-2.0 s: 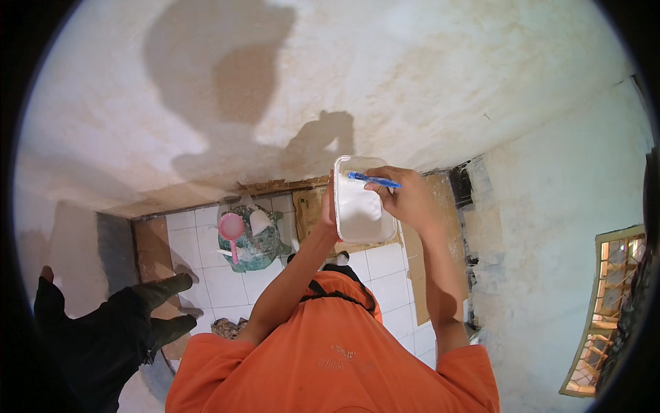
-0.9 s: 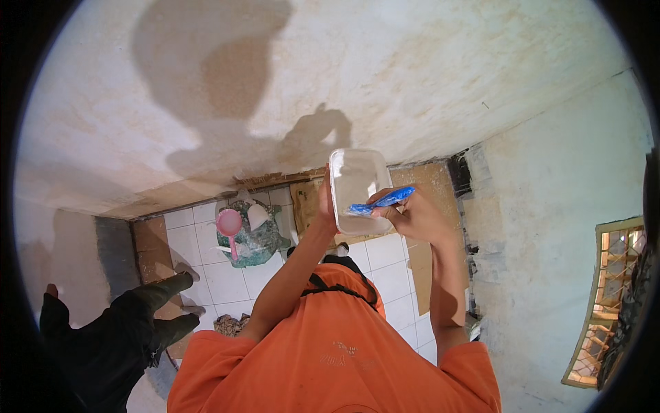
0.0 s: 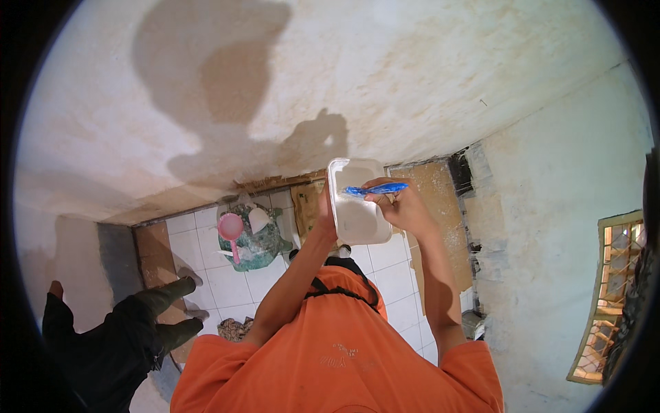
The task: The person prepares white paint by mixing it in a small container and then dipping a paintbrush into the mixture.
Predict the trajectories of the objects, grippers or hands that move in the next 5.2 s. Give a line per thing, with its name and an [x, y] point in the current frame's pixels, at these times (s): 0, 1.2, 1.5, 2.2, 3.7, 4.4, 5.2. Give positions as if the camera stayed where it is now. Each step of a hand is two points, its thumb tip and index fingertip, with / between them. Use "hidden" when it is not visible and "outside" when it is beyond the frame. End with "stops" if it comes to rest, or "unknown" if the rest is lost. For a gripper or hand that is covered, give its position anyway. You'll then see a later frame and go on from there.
blue-handled paintbrush: [372, 190] [368, 206] [375, 204] [370, 196] [365, 186] [374, 206] [380, 198]
right hand: [371, 198]/[369, 192] [365, 211]/[366, 200] [374, 215]/[372, 203] [372, 206]/[368, 200] [363, 192]/[363, 180] [371, 216]/[370, 205] [378, 205]/[376, 198]

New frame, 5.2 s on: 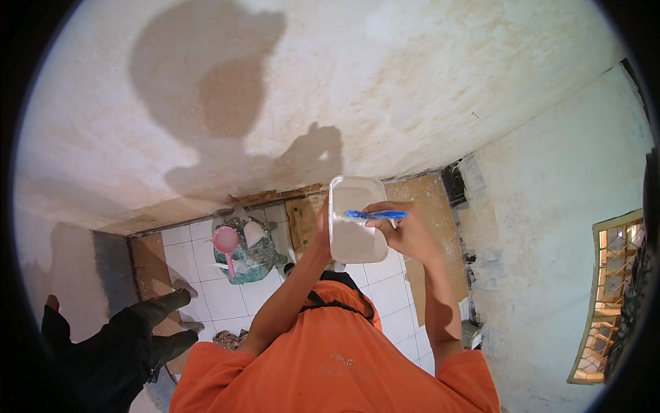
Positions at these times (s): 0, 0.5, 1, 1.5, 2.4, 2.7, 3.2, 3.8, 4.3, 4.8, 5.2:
small clear plastic paint container: [358, 219] [359, 215] [360, 213] [359, 210] [355, 214] [355, 214] [354, 211] [349, 206] [354, 211] [350, 210] [348, 208]
blue-handled paintbrush: [373, 215] [369, 197] [368, 220] [381, 220] [364, 209] [362, 205] [363, 195] [358, 224] [379, 221] [379, 216] [374, 205]
left hand: [327, 192]/[358, 190] [328, 190]/[360, 189] [331, 188]/[359, 185] [331, 186]/[359, 184] [324, 188]/[357, 188] [322, 187]/[354, 185] [326, 187]/[352, 185] [318, 183]/[351, 181] [324, 187]/[352, 186] [318, 189]/[347, 186] [315, 186]/[344, 182]
right hand: [371, 222]/[370, 215] [367, 203]/[370, 195] [366, 228]/[367, 218] [377, 230]/[374, 220] [363, 218]/[360, 213] [365, 213]/[360, 207] [361, 201]/[361, 189] [357, 230]/[356, 217] [372, 230]/[372, 220] [372, 224]/[372, 220] [369, 212]/[371, 205]

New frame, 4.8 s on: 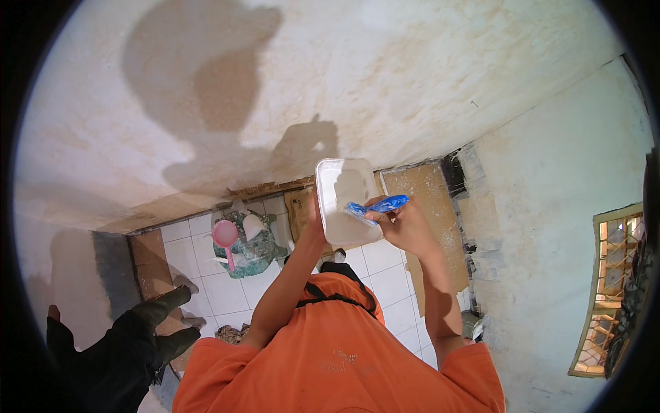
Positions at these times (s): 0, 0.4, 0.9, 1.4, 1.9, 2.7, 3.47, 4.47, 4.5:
blue-handled paintbrush: [377, 208] [372, 196] [369, 176] [370, 171] [378, 200] [358, 170] [348, 207] [360, 204] [360, 204]
left hand: [315, 181]/[345, 177] [312, 177]/[341, 173] [312, 179]/[347, 173] [319, 179]/[346, 172] [311, 181]/[341, 172] [321, 179]/[349, 177] [318, 181]/[355, 178] stops
right hand: [371, 216]/[370, 212] [367, 203]/[369, 197] [364, 184]/[370, 185] [364, 178]/[374, 181] [370, 205]/[378, 210] [358, 179]/[363, 176] [351, 215]/[349, 204] [365, 213]/[361, 207] [363, 213]/[360, 208]

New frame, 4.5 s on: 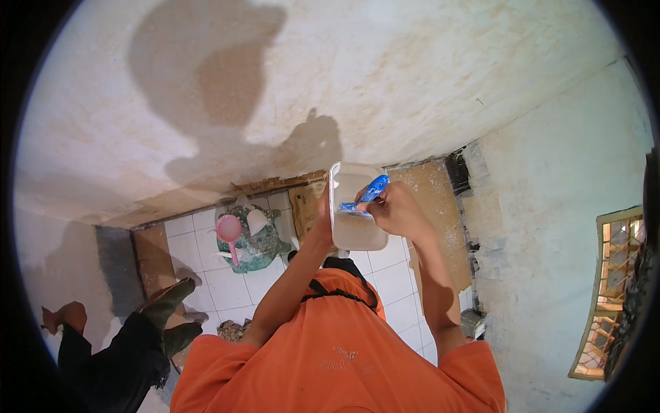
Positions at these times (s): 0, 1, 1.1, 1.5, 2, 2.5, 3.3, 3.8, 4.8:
small clear plastic paint container: [359, 205] [355, 202] [356, 200] [352, 197] [355, 201] [351, 203] [354, 194] [346, 192] [348, 192]
blue-handled paintbrush: [365, 198] [360, 183] [356, 186] [358, 214] [365, 213] [356, 194] [367, 182] [380, 206] [372, 193]
left hand: [327, 177]/[364, 175] [322, 175]/[356, 172] [322, 176]/[354, 171] [319, 173]/[354, 170] [323, 176]/[358, 173] [318, 178]/[353, 175] [317, 171]/[351, 167] [312, 173]/[346, 166] [308, 172]/[349, 161]
right hand: [368, 207]/[364, 202] [360, 190]/[360, 179] [356, 192]/[358, 182] [355, 219]/[356, 208] [361, 223]/[361, 214] [356, 201]/[356, 196] [363, 188]/[366, 177] [372, 211]/[375, 205] [355, 195]/[359, 197]

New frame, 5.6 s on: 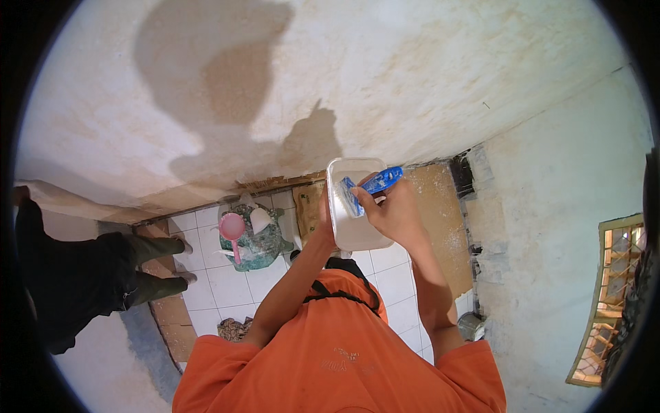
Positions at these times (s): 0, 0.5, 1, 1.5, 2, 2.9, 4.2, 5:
small clear plastic paint container: [360, 203] [357, 201] [359, 206] [358, 206] [356, 204] [354, 198] [357, 193] [346, 182]
blue-handled paintbrush: [370, 187] [379, 221] [373, 198] [367, 185] [368, 178] [383, 215] [371, 171] [359, 167]
left hand: [323, 175]/[368, 166] [325, 176]/[360, 175] [326, 177]/[362, 175] [326, 179]/[359, 178] [325, 179]/[357, 176] [315, 174]/[352, 169] [328, 166]/[359, 162] [308, 153]/[348, 148]
right hand: [359, 191]/[361, 190] [381, 228]/[375, 221] [374, 208]/[369, 201] [370, 194]/[366, 189] [365, 185]/[367, 175] [376, 223]/[377, 213] [369, 178]/[368, 172] [356, 182]/[364, 180]

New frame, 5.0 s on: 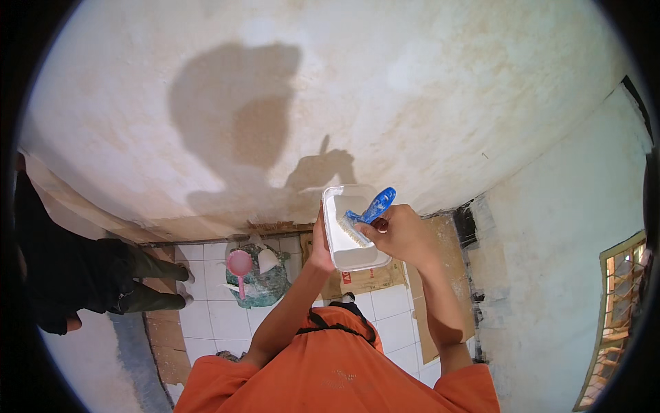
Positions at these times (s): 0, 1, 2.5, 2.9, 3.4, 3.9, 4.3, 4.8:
small clear plastic paint container: [356, 227] [350, 220] [349, 203] [350, 193] [354, 183] [352, 178] [354, 156] [354, 143]
blue-handled paintbrush: [368, 215] [383, 200] [371, 175] [381, 169] [386, 148] [376, 151] [377, 132] [374, 108]
left hand: [324, 200]/[359, 198] [313, 196]/[347, 188] [309, 180]/[343, 172] [310, 171]/[344, 163] [312, 155]/[350, 147] [308, 151]/[349, 144] [301, 125]/[344, 116] [300, 112]/[345, 104]
right hand: [365, 227]/[372, 226] [362, 211]/[366, 204] [358, 191]/[359, 181] [365, 185]/[366, 173] [369, 166]/[371, 158] [362, 168]/[363, 160] [364, 151]/[362, 136] [364, 133]/[361, 116]

